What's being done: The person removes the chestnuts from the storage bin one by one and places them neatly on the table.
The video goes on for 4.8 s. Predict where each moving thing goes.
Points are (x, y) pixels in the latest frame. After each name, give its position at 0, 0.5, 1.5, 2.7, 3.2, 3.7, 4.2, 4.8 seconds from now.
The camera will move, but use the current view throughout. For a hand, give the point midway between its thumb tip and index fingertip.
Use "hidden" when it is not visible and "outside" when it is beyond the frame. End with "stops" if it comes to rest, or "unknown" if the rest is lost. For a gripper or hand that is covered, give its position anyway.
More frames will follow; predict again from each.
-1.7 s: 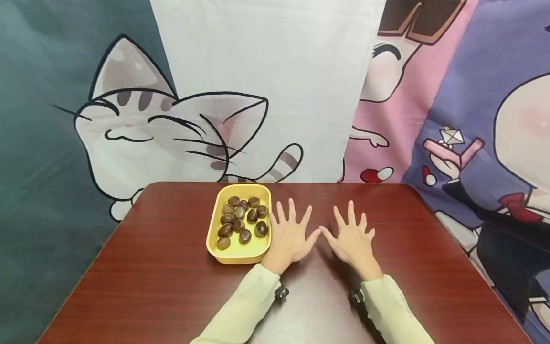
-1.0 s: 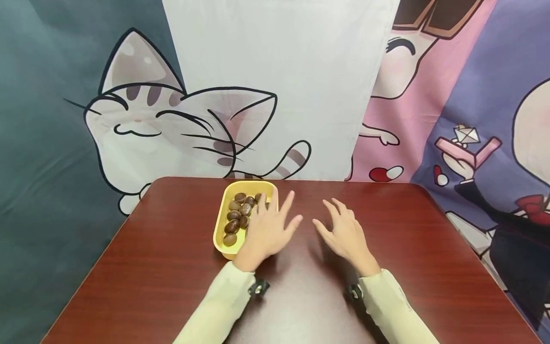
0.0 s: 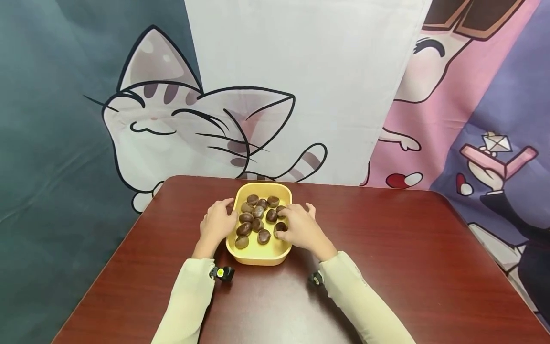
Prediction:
brown chestnut: (280, 228) (279, 230) (275, 230) (288, 205) (303, 200) (307, 207) (307, 215) (305, 216)
right hand: (277, 226) (278, 235) (275, 236) (285, 207) (299, 201) (303, 209) (303, 217) (301, 216)

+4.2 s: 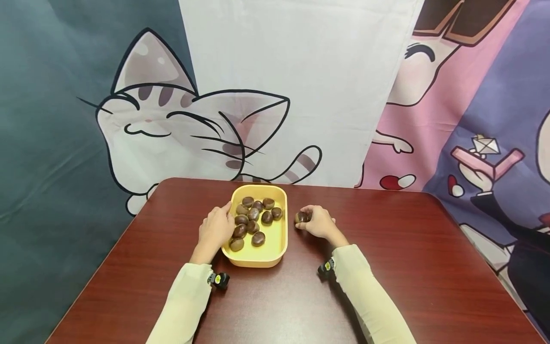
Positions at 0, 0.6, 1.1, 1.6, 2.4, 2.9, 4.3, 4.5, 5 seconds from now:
brown chestnut: (259, 239) (259, 239) (259, 239) (259, 239) (256, 238) (256, 237) (323, 211) (323, 215) (320, 219)
right hand: (298, 218) (296, 218) (281, 207) (258, 228) (255, 244) (256, 244) (320, 212) (321, 215) (317, 219)

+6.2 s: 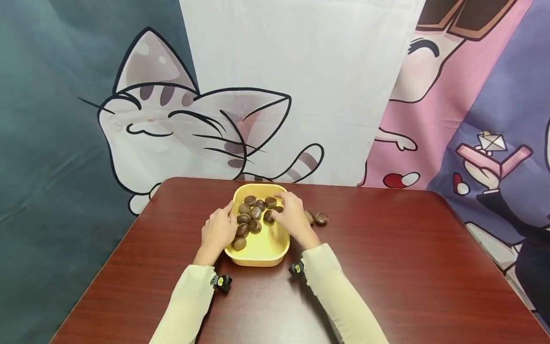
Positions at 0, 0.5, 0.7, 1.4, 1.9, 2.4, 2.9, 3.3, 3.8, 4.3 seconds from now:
brown chestnut: (269, 216) (267, 215) (268, 216) (266, 217) (263, 214) (273, 211) (298, 208) (325, 207) (337, 214) (336, 218)
right hand: (273, 204) (264, 211) (264, 213) (265, 218) (258, 213) (269, 213) (295, 209) (322, 209) (335, 215) (335, 218)

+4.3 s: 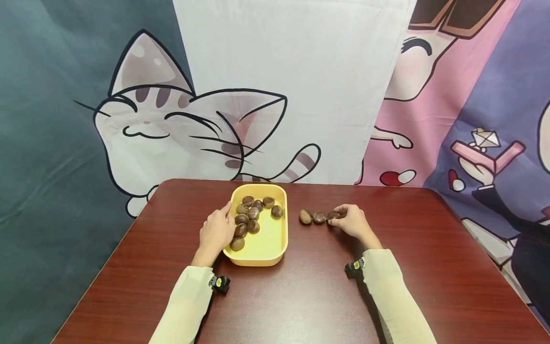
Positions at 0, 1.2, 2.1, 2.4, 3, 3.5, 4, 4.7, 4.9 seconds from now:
brown chestnut: (253, 226) (253, 226) (253, 224) (254, 225) (254, 226) (264, 217) (286, 209) (325, 206) (333, 207)
right hand: (332, 216) (271, 210) (249, 225) (251, 230) (255, 232) (260, 219) (281, 211) (324, 207) (332, 208)

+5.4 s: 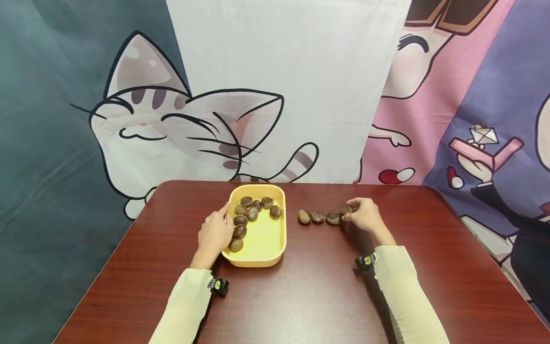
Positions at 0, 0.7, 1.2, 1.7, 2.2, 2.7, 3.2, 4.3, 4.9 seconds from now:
brown chestnut: (239, 231) (239, 231) (239, 231) (239, 231) (239, 231) (239, 231) (239, 229) (240, 229) (261, 218)
right hand: (345, 211) (348, 219) (331, 206) (286, 202) (254, 211) (240, 225) (237, 231) (239, 232) (263, 219)

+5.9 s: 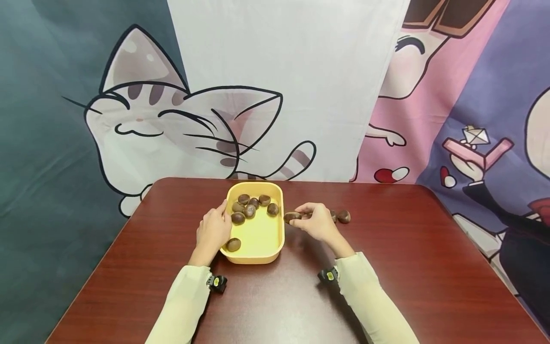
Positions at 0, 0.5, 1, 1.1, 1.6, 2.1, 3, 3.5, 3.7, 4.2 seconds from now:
brown chestnut: (291, 217) (302, 226) stops
right hand: (292, 220) (301, 229) (303, 232) (303, 232) (299, 217) (259, 213) (232, 242) (232, 250) (233, 251) (233, 240)

